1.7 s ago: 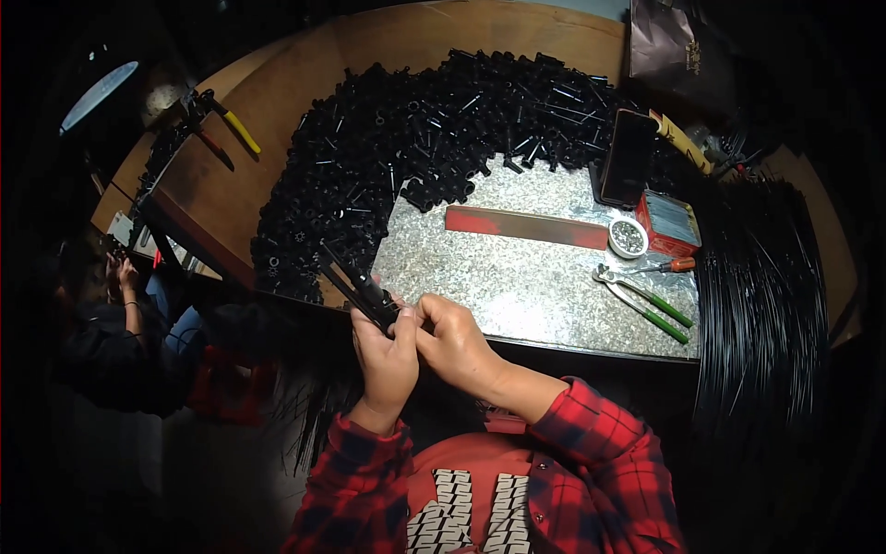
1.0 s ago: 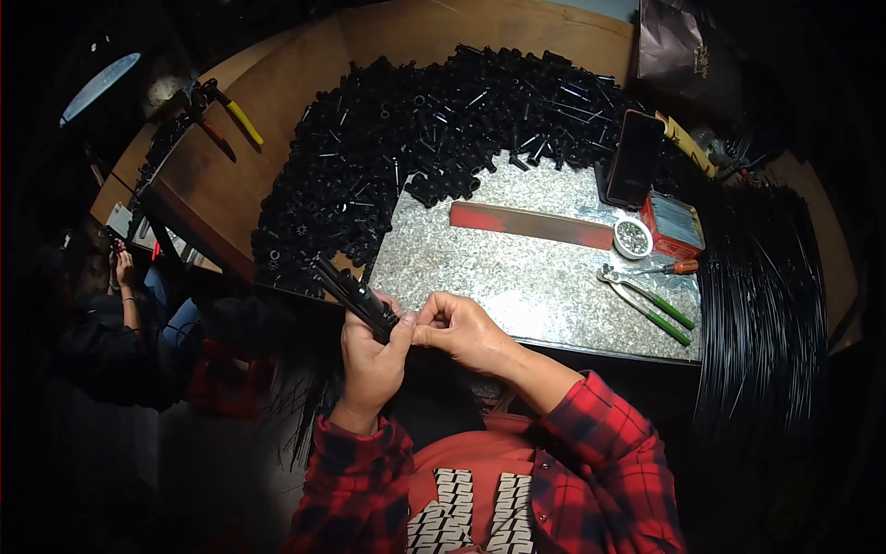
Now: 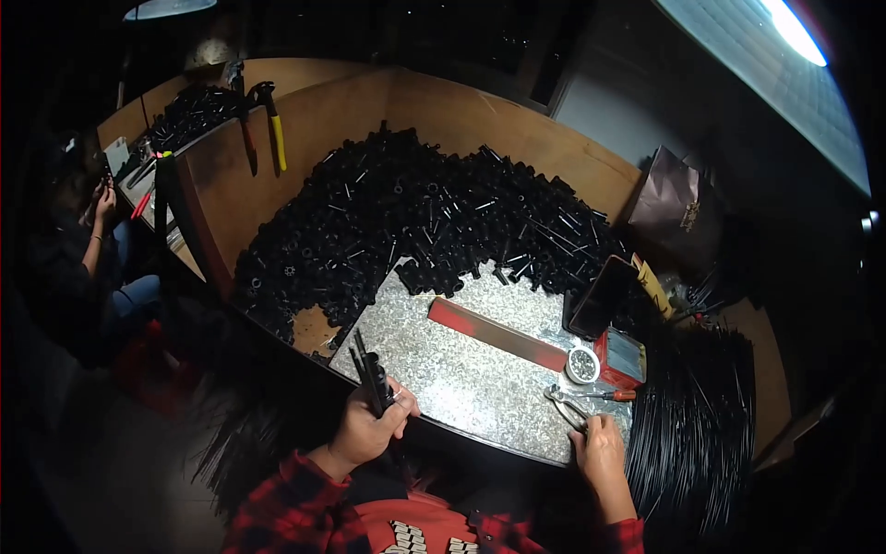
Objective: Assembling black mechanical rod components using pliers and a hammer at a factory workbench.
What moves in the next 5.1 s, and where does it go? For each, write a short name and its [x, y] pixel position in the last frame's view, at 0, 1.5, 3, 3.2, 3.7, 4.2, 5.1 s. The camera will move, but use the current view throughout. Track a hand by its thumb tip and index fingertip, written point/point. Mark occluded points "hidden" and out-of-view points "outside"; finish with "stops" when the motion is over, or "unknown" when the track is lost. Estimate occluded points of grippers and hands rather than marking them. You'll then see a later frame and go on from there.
black rod bundle with plastic hub: [377, 386] [381, 417] [402, 433] [399, 419] [402, 423] [396, 414] [394, 412]
green-handled pliers: [579, 420] [491, 427] [461, 496] [460, 470] [471, 463] [479, 456] [478, 457]
left hand: [406, 401]/[400, 397] [420, 460]/[404, 398] [426, 480]/[429, 446] [431, 473]/[433, 433] [429, 472]/[434, 414] [423, 463]/[422, 419] [403, 443]/[408, 416]
right hand: [576, 434]/[592, 425] [507, 433]/[516, 419] [477, 512]/[478, 518] [479, 500]/[484, 468] [484, 489]/[487, 471] [503, 471]/[518, 460] [485, 483]/[506, 468]

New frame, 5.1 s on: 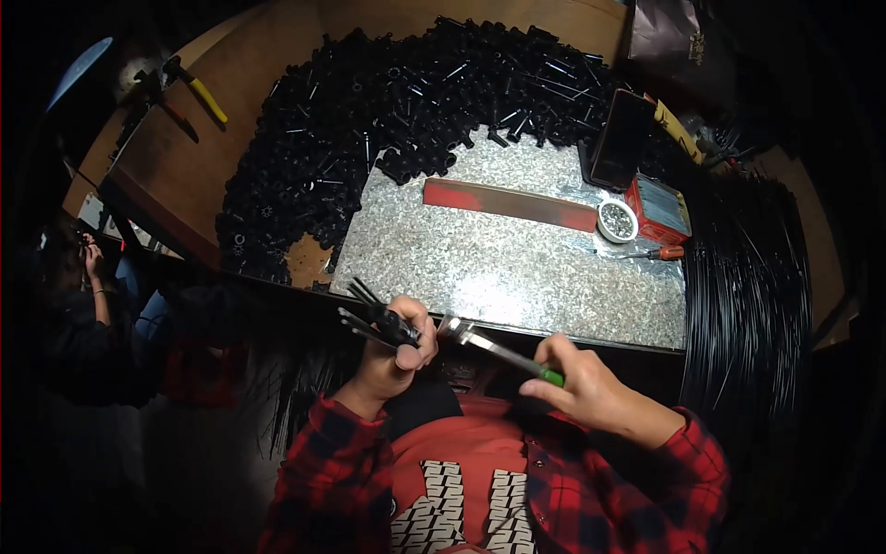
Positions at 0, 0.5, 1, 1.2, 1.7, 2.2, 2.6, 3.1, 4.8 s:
black rod bundle with plastic hub: [393, 328] [427, 354] [436, 360] [430, 346] [406, 349] [382, 344] [390, 343] [384, 339] [417, 339]
green-handled pliers: [512, 357] [486, 328] [498, 303] [488, 319] [549, 271] [541, 316] [515, 332] [491, 353] [515, 396]
left hand: [407, 365]/[416, 327] [449, 393]/[445, 358] [457, 397]/[452, 365] [456, 384]/[448, 349] [453, 348]/[432, 349] [446, 367]/[413, 343] [434, 387]/[415, 318] [435, 362]/[418, 312] [442, 401]/[459, 348]
right hand: [526, 387]/[548, 364] [473, 377]/[481, 348] [471, 367]/[476, 340] [472, 370]/[475, 347] [519, 338]/[528, 311] [578, 317]/[596, 313] [546, 328]/[561, 317] [528, 380]/[534, 361] [554, 402]/[544, 424]

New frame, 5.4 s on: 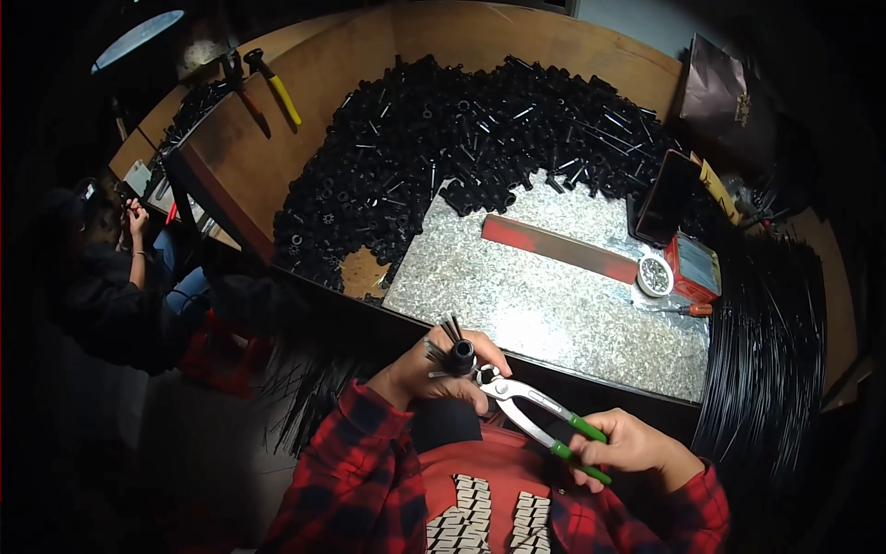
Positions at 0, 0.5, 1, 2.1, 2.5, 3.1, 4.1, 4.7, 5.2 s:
black rod bundle with plastic hub: [460, 359] [477, 369] [470, 363] [448, 395] [450, 384] [470, 376] [467, 377] [473, 376] [429, 370]
green-handled pliers: [541, 418] [547, 396] [535, 403] [619, 251] [634, 242] [544, 345] [547, 355] [547, 358] [519, 353]
left hand: [487, 416]/[503, 371] [501, 424]/[507, 366] [488, 416]/[499, 353] [502, 440]/[487, 364] [501, 423]/[485, 352] [513, 419]/[500, 340] [498, 421]/[495, 338] [504, 423]/[502, 348] [448, 423]/[476, 344]
right hand: [578, 447]/[572, 453] [591, 421]/[567, 380] [548, 425]/[555, 412] [651, 270]/[651, 270] [656, 271]/[656, 268] [507, 379]/[503, 378] [495, 383]/[493, 380] [496, 385]/[494, 381] [505, 411]/[513, 376]

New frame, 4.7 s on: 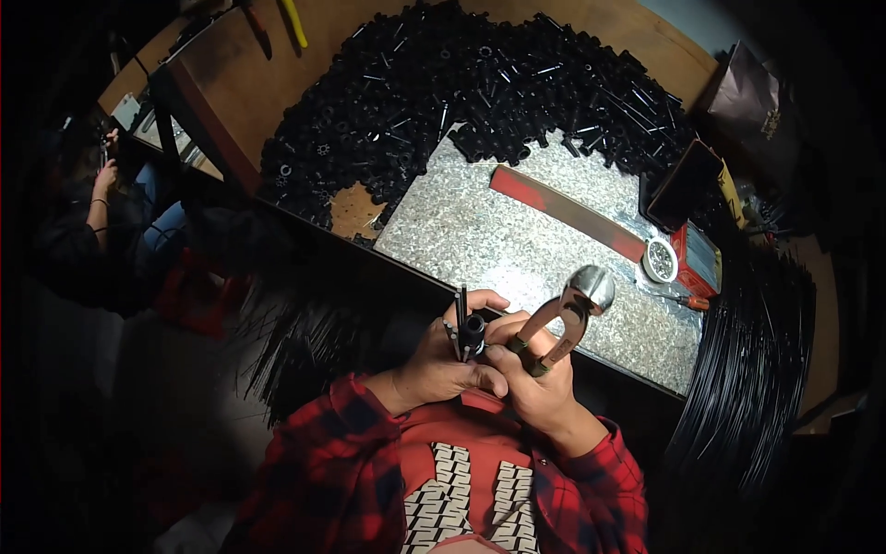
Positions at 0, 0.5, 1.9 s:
black rod bundle with plastic hub: [469, 337] [421, 326] [450, 328]
green-handled pliers: [552, 327] [522, 317] [522, 370]
left hand: [499, 393]/[501, 309] [439, 388]/[473, 302] [494, 384]/[492, 323]
right hand: [494, 350]/[492, 346] [500, 379]/[513, 342] [556, 393]/[546, 340]

